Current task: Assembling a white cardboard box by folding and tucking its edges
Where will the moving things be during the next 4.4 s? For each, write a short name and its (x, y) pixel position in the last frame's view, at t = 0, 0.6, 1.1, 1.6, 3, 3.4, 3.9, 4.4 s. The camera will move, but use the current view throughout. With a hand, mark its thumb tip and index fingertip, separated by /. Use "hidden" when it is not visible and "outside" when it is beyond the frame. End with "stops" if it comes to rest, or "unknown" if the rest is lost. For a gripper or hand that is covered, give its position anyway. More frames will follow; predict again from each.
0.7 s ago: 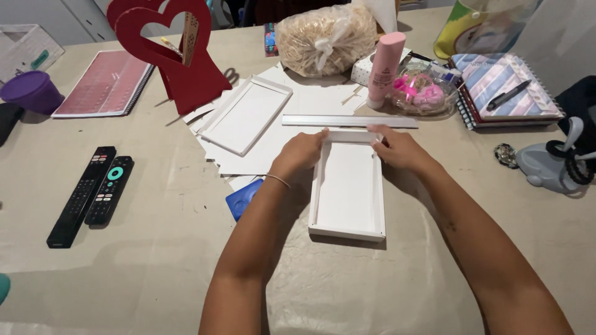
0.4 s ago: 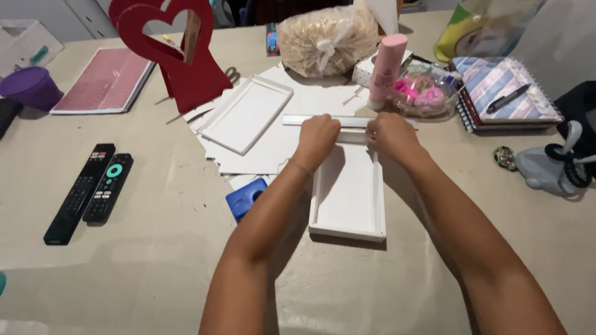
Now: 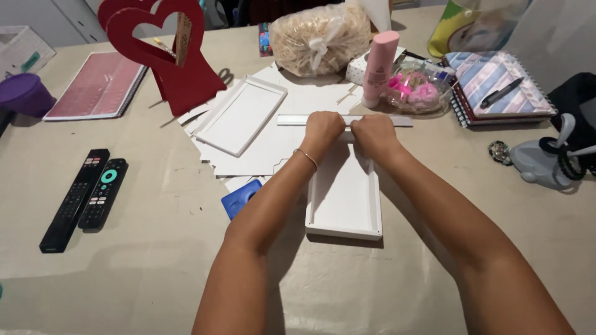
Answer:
white cardboard box with deep sides: (345, 186) (345, 183) (344, 175) (338, 154) (331, 123) (329, 141) (331, 160) (322, 150)
left hand: (332, 122)/(332, 124) (335, 135)/(331, 125) (338, 200)/(319, 164) (317, 182)/(291, 152) (308, 141)/(298, 121) (304, 150)/(289, 134) (303, 162)/(289, 152) (291, 152)/(283, 132)
right hand: (360, 136)/(361, 132) (348, 154)/(355, 123) (364, 205)/(372, 158) (358, 223)/(371, 158) (359, 143)/(364, 129) (353, 152)/(363, 139) (371, 123)/(369, 103) (361, 123)/(360, 110)

